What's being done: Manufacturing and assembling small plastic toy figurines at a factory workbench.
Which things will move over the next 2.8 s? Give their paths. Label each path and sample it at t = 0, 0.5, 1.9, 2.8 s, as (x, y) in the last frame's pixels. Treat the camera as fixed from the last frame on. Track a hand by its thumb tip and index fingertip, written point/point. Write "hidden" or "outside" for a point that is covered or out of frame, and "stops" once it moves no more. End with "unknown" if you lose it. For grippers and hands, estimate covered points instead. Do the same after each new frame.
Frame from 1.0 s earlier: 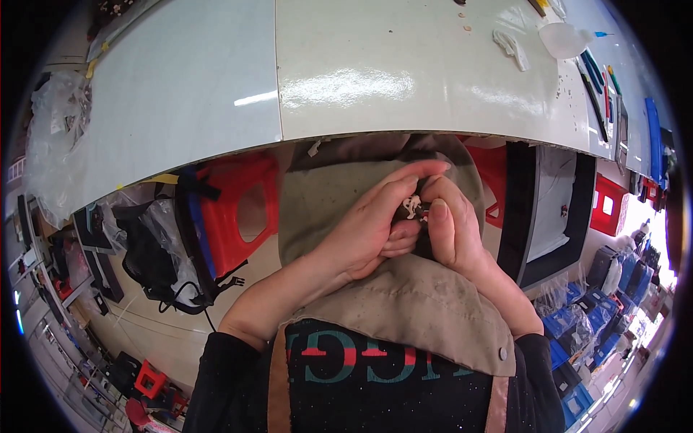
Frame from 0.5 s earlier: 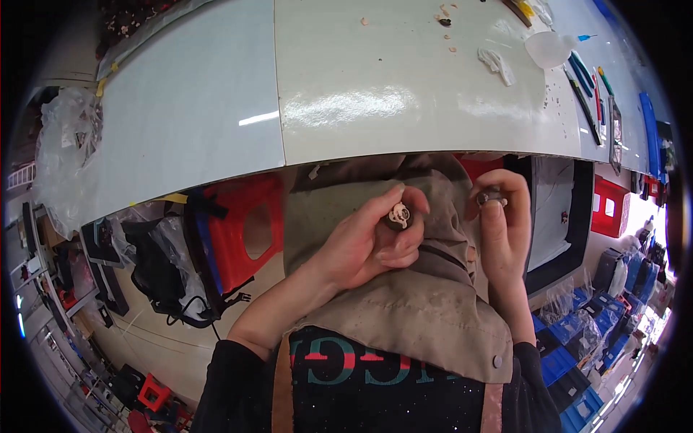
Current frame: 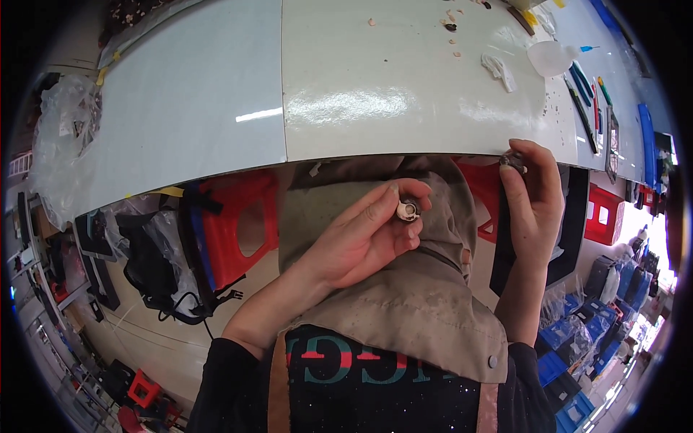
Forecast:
small dark figurine body: (512, 162) (505, 129) (491, 119) (491, 119)
left hand: (384, 187)/(422, 191) (392, 196)/(423, 180) (395, 189)/(421, 192) (390, 198)/(416, 178)
right hand: (507, 171)/(516, 145) (499, 137)/(511, 122) (429, 240)/(446, 196) (499, 188)/(504, 161)

